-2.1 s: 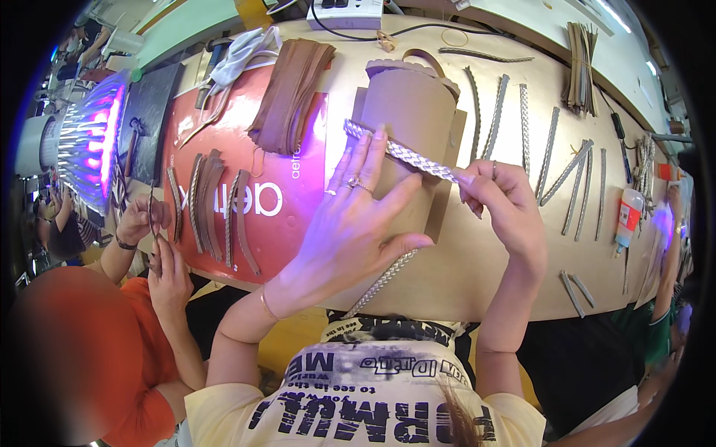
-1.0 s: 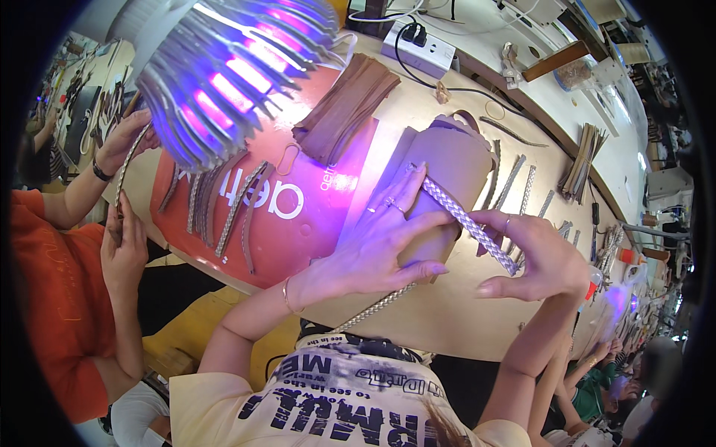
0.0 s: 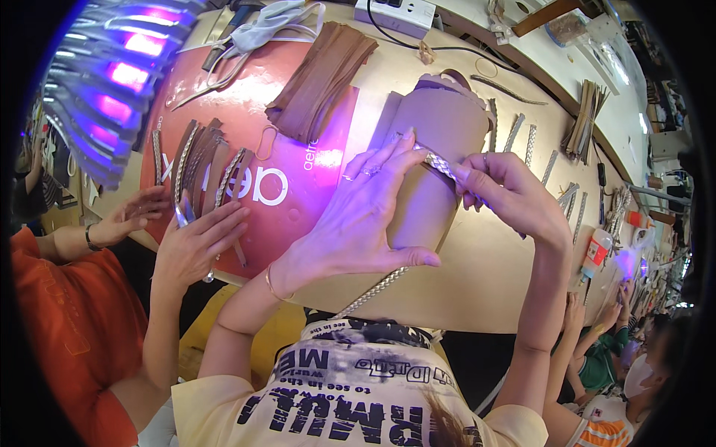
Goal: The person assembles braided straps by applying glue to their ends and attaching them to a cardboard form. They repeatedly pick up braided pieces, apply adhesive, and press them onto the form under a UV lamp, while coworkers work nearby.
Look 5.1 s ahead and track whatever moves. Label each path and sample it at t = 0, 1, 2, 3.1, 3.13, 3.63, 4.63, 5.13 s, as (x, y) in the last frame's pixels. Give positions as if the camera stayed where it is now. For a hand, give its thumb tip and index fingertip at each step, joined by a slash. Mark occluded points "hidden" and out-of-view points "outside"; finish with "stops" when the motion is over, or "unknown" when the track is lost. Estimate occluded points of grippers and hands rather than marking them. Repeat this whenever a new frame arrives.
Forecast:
silver braided strap with brown backing: (445, 167) (439, 172) (436, 182) (430, 183) (430, 183) (444, 177) (441, 174) (436, 176)
left hand: (434, 265)/(419, 148) (427, 271)/(428, 159) (420, 282)/(429, 171) (429, 283)/(434, 198) (431, 285)/(435, 199) (431, 287)/(438, 204) (426, 283)/(437, 184) unknown
right hand: (455, 171)/(456, 195) (456, 191)/(458, 211) (462, 201)/(451, 217) (463, 197)/(462, 220) (464, 198)/(463, 221) (485, 186)/(479, 203) (486, 178)/(479, 203) (475, 191)/(474, 204)

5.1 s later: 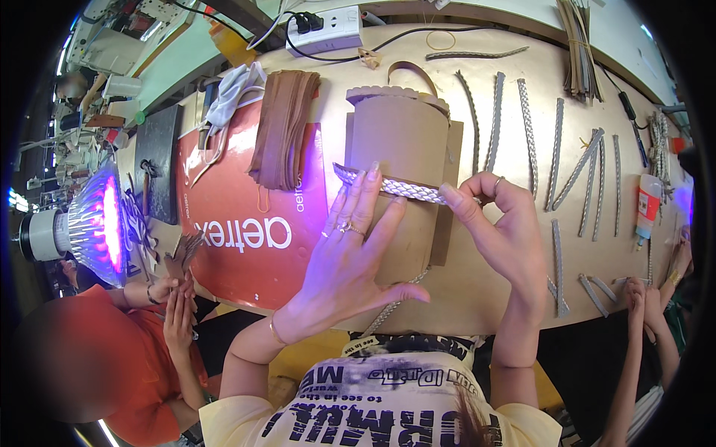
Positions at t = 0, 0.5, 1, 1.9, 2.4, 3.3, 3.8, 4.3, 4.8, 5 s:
silver braided strap with brown backing: (397, 188) (396, 188) (394, 189) (396, 191) (392, 187) (399, 175) (409, 160) (396, 182) stops
right hand: (443, 191)/(455, 203) (440, 192)/(447, 203) (435, 194)/(441, 208) (440, 194)/(437, 205) (423, 188)/(437, 196) (407, 223)/(433, 179) (455, 215)/(479, 175) (453, 230)/(486, 188) (424, 248)/(467, 215) (417, 263)/(460, 227)

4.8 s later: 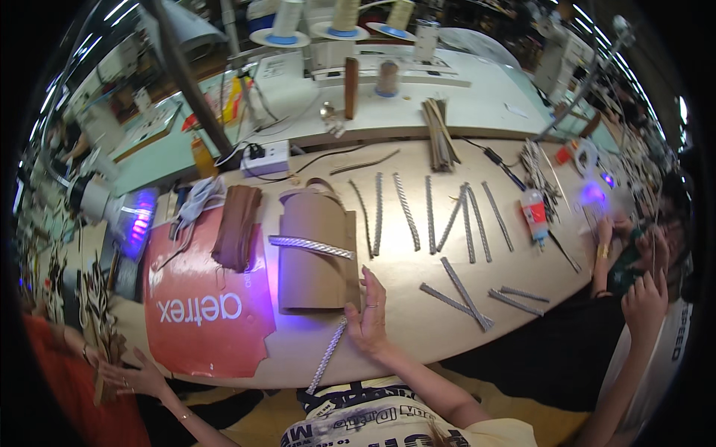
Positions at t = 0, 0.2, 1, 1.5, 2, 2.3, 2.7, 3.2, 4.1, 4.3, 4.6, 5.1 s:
silver braided strap with brown backing: (311, 245) (311, 245) (311, 245) (311, 245) (311, 245) (311, 245) (311, 242) (306, 215) (307, 213) (311, 212) (308, 202) (218, 311)
silver braided strap with gray backing: (328, 355) (328, 355) (328, 355) (333, 336) (315, 349) (319, 344) (312, 337) (269, 322) (255, 280) (250, 286) (231, 326) (203, 404)
left hand: (128, 337)/(98, 355) (161, 337)/(121, 350) (316, 339)/(291, 319) (341, 339)/(321, 323) (333, 342)/(327, 332) (334, 335)/(340, 327) (328, 326)/(337, 315) (282, 305)/(291, 292) (313, 239)/(306, 209) (312, 238)/(305, 208) (237, 270)/(247, 256) (187, 385)/(204, 362)
right hand: (344, 304)/(369, 270) (339, 311)/(363, 275) (445, 267)/(454, 262) (569, 220)/(534, 246) (388, 309)/(391, 318) (360, 327)/(357, 312) (358, 248)/(368, 233) (352, 203)/(351, 204) (321, 245)/(326, 214) (340, 231)/(338, 214) (334, 218)/(341, 203) (228, 345)/(214, 337)

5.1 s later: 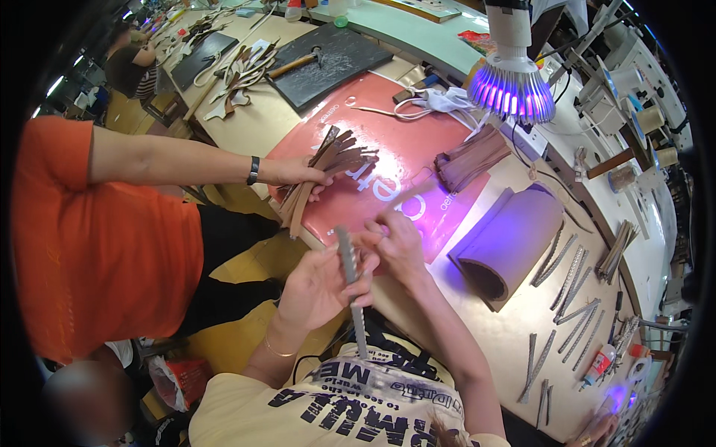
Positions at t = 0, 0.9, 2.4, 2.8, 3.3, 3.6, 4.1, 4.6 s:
silver braided strap with gray backing: (354, 285) (492, 189) (482, 223) (476, 273) (485, 347) (475, 350) (497, 344) (455, 321)
left hand: (329, 242)/(376, 239) (476, 140)/(480, 123) (480, 209)/(488, 209) (490, 265)/(490, 251) (492, 336)/(498, 317) (491, 341)/(498, 327) (465, 345)/(477, 335) (439, 289)/(444, 274)
right hand: (374, 233)/(370, 215) (510, 243)/(507, 225) (500, 171)/(506, 144) (511, 247)/(512, 224) (508, 327)/(523, 306) (515, 327)/(520, 316) (539, 343)/(546, 338) (465, 362)/(472, 351)

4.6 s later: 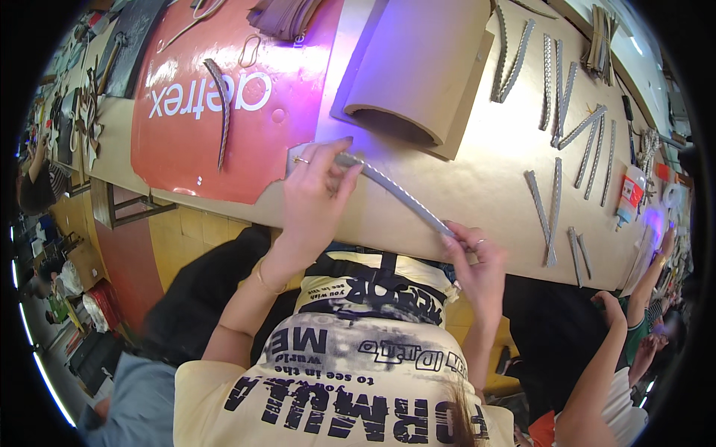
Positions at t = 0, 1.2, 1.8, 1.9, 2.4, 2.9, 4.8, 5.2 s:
silver braided strap with gray backing: (401, 194) (385, 196) (382, 195) (386, 195) (398, 193) (413, 202) (397, 217) (402, 209)
left hand: (352, 165)/(347, 143) (416, 237)/(428, 224) (416, 203)/(419, 197) (408, 193)/(413, 192) (436, 236)/(442, 230) (426, 220)/(410, 186) (393, 202)/(338, 144) (397, 195)/(343, 142)
right hand: (446, 240)/(450, 222) (443, 251)/(441, 235) (441, 248)/(443, 236) (440, 248)/(444, 238) (449, 231)/(443, 236) (440, 226)/(440, 241) (447, 269)/(459, 268) (431, 204)/(441, 201)

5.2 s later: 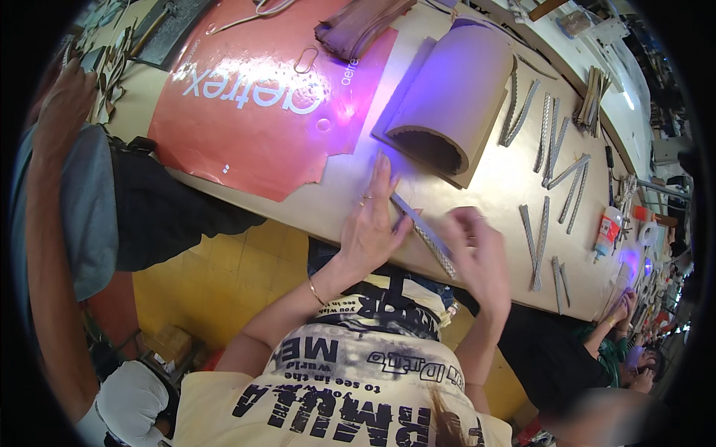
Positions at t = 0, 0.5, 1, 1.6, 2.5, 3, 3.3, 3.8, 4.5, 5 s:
silver braided strap with gray backing: (420, 226) (403, 220) (396, 221) (395, 219) (394, 219) (404, 230) (404, 231) (406, 234) (404, 219) (406, 221)
left hand: (411, 215)/(379, 158) (367, 230)/(384, 185) (355, 246)/(378, 207) (360, 243)/(380, 208) (365, 241)/(386, 218) (363, 237)/(388, 218) (362, 237)/(389, 219) (361, 235)/(398, 225) (367, 249)/(397, 224) (377, 249)/(399, 223)
right hand: (448, 221)/(452, 223) (410, 220)/(417, 228) (408, 228)/(412, 237) (409, 224)/(412, 232) (405, 225)/(411, 231) (423, 244)/(427, 256) (421, 243)/(426, 254) (420, 242)/(425, 253) (420, 225)/(425, 237) (434, 239)/(438, 251)

